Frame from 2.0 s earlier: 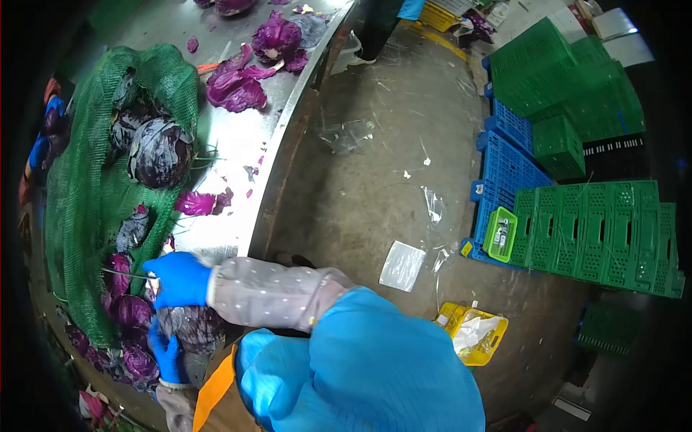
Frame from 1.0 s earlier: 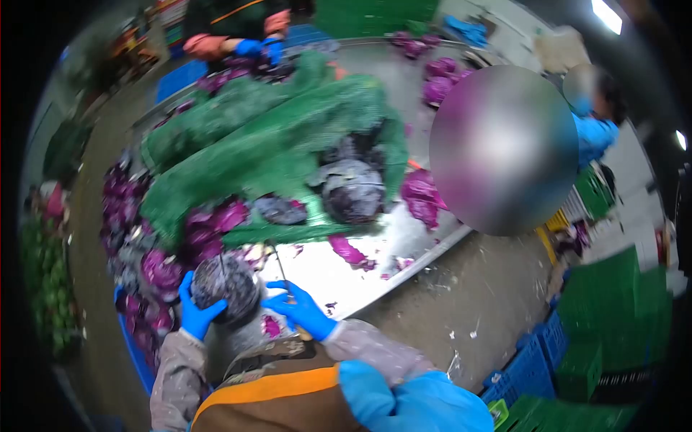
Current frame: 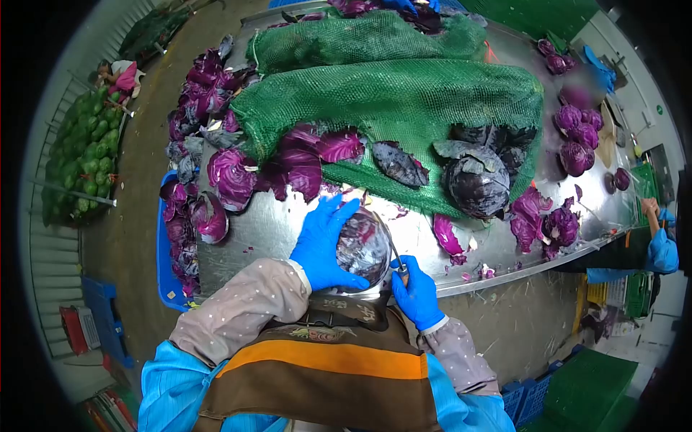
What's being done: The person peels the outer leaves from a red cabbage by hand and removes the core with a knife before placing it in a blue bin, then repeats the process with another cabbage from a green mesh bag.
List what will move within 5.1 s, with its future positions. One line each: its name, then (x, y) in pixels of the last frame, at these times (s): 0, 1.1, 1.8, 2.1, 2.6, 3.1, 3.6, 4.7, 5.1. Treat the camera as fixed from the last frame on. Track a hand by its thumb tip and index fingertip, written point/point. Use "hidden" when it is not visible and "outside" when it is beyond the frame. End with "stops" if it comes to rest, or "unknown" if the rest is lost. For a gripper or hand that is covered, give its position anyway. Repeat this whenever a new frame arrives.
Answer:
red cabbage head: (357, 248) (367, 244) (315, 261) (314, 265) (315, 262) (316, 263) (303, 258) (301, 264) (308, 259)
small knife: (394, 248) hidden (341, 218) (366, 232) (344, 232) (349, 189) (322, 249) (302, 232) (327, 191)
left hand: (362, 281)/(351, 201) (380, 267)/(350, 201) (318, 274)/(283, 210) (328, 268)/(302, 220) (330, 268)/(294, 218) (325, 269)/(290, 222) (316, 269)/(279, 219) (321, 280)/(283, 217) (326, 279)/(290, 216)
right hand: (393, 275)/(397, 263) (394, 261)/(402, 252) (330, 255)/(338, 234) (369, 259)/(370, 240) (353, 242)/(356, 228) (345, 210)/(358, 208) (335, 262)/(342, 223) (317, 252)/(312, 220) (343, 216)/(347, 205)

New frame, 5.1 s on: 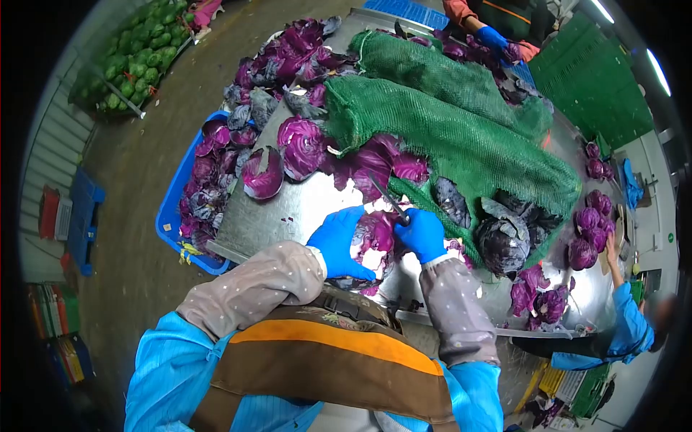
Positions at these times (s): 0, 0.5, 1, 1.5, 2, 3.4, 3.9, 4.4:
red cabbage head: (362, 251) (331, 245) (352, 248) (356, 248) (362, 250) (342, 256) (340, 255) (350, 245)
small knife: (390, 200) (419, 212) (365, 250) (396, 243) (402, 234) (377, 253) (379, 255) (384, 215)
purple cabbage leaf: (378, 229) (395, 202) (370, 189) stops
left hand: (371, 274)/(361, 207) (330, 261)/(304, 200) (362, 264)/(345, 200) (366, 263)/(340, 201) (377, 264)/(346, 201) (333, 243)/(318, 230) (297, 196)/(291, 191) (353, 270)/(349, 199)
right hand: (396, 226)/(402, 219) (414, 230)/(430, 210) (373, 270)/(395, 237) (393, 256)/(408, 230) (390, 249)/(405, 225) (351, 270)/(374, 231) (351, 270)/(375, 234) (373, 219)/(389, 195)

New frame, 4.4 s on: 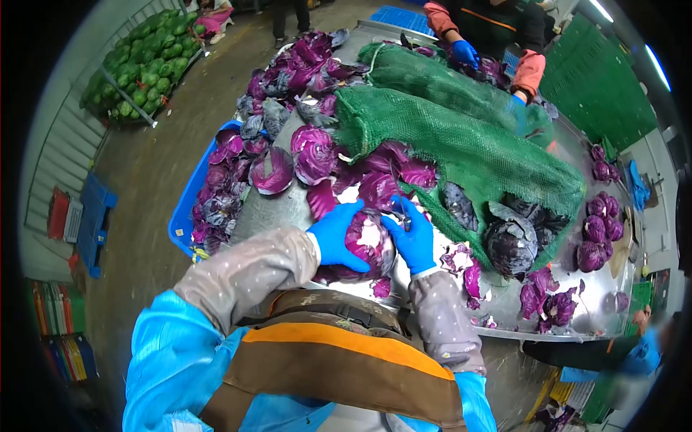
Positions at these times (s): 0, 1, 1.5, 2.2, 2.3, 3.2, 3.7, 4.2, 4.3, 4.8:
red cabbage head: (361, 245) (370, 247) (374, 247) (380, 248) (380, 249) (384, 249) (391, 246) (394, 251) (379, 250) (373, 245)
small knife: (394, 217) (429, 232) (395, 232) (407, 255) (407, 258) (421, 229) (433, 232) (446, 229) (444, 232) (386, 232)
left hand: (364, 270)/(360, 202) (380, 268)/(368, 207) (385, 265)/(371, 205) (390, 267)/(371, 206) (391, 266)/(372, 205) (403, 278)/(389, 215) (410, 272)/(400, 214) (403, 282)/(401, 221) (372, 269)/(380, 212) (382, 267)/(375, 202)
right hand: (383, 220)/(398, 198) (423, 250)/(421, 241) (417, 257)/(411, 247) (412, 278)/(427, 256) (412, 279)/(426, 259) (416, 260)/(414, 249) (421, 253)/(419, 247) (422, 253)/(426, 245) (417, 260)/(420, 252) (397, 251)/(417, 219)

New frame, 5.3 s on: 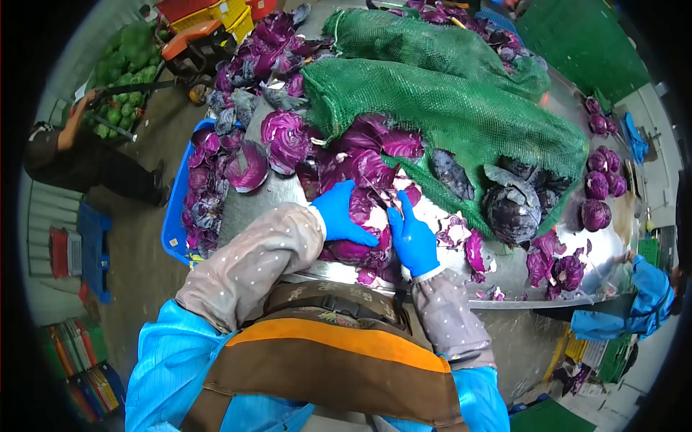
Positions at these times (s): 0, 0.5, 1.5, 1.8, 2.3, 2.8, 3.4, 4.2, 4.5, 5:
red cabbage head: (358, 228) (370, 229) (363, 255) (344, 239) (381, 224) (388, 223) (376, 226) (373, 223) (384, 230) (386, 227)
small knife: (387, 202) (395, 199) hidden hidden (411, 238) (412, 230) (404, 225) (415, 207) (420, 214) (398, 222)
large cupped purple cabbage leaf: hidden hidden (397, 198) (445, 203) (448, 208) stops
left hand: (371, 243)/(352, 181) (385, 244)/(361, 193) (350, 281)/(396, 227) (341, 275)/(319, 211) (396, 256)/(379, 185) (399, 252)/(381, 183) (383, 256)/(360, 189) (377, 254)/(337, 208) (397, 245)/(376, 181) (395, 252)/(380, 183)
right hand: (388, 212)/(405, 191) (395, 216)/(412, 193) (403, 201)/(421, 203) (453, 201)/(466, 207) (408, 266)/(410, 254) (412, 244)/(417, 240) (407, 246)/(416, 229) (398, 232)/(409, 213) (416, 241)/(437, 216) (406, 248)/(427, 223)

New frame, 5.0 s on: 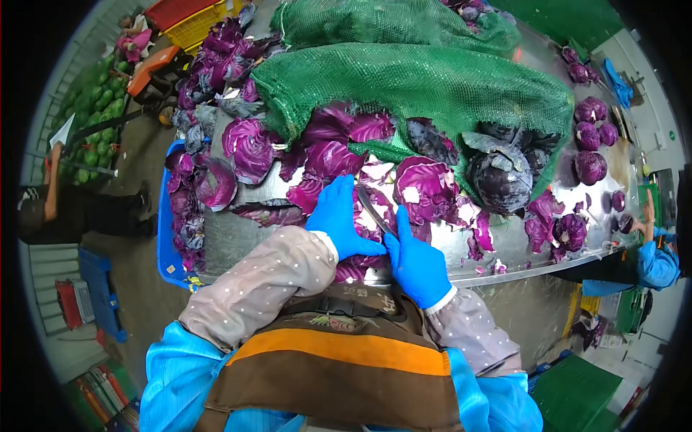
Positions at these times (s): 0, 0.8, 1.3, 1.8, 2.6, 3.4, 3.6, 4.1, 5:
small knife: (374, 214) (395, 164) (400, 195) (404, 227) (417, 181) (443, 267) (435, 260) (408, 236) hidden
large cupped purple cabbage leaf: (425, 189) (425, 189) (437, 223) stops
left hand: (377, 246)/(348, 176) (388, 238)/(348, 175) (385, 225)/(339, 174) (368, 249)/(372, 178) (366, 253)/(369, 182) (369, 251)/(368, 179) (366, 254)/(367, 184) (366, 251)/(369, 183) (370, 248)/(363, 179)
right hand: (387, 241)/(406, 210) (394, 197)/(412, 188) (409, 227)/(422, 215) (417, 248)/(421, 252) (415, 190)/(419, 191) (448, 224)/(437, 247) (466, 218)/(452, 241) (421, 255)/(428, 255) (427, 234)/(430, 242)

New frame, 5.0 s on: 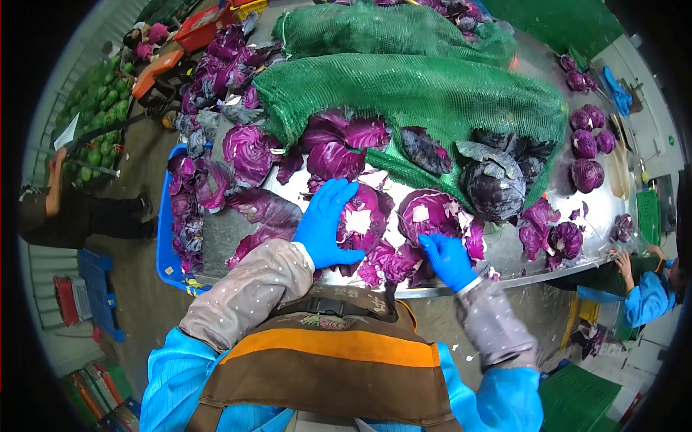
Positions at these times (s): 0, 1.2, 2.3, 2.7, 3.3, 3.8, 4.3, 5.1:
red cabbage head: (358, 217) (314, 234) (297, 259) (249, 245) (241, 232) (264, 220) (243, 222) (286, 233)
small knife: hidden (359, 202) (346, 208) (402, 200) (295, 179) (297, 183) (285, 184) hidden
left hand: (361, 252)/(355, 185) (308, 257)/(279, 192) (300, 278)/(280, 230) (217, 238)/(237, 220) (232, 251)/(213, 213) (272, 244)/(251, 185) (255, 241)/(232, 186) (295, 253)/(283, 204)
right hand: (418, 239)/(422, 248) (354, 226)/(372, 223) (352, 232)/(364, 230) (400, 230)/(412, 216) (292, 217)/(293, 188) (284, 213)/(286, 195) (273, 201)/(274, 194) (332, 212)/(334, 207)

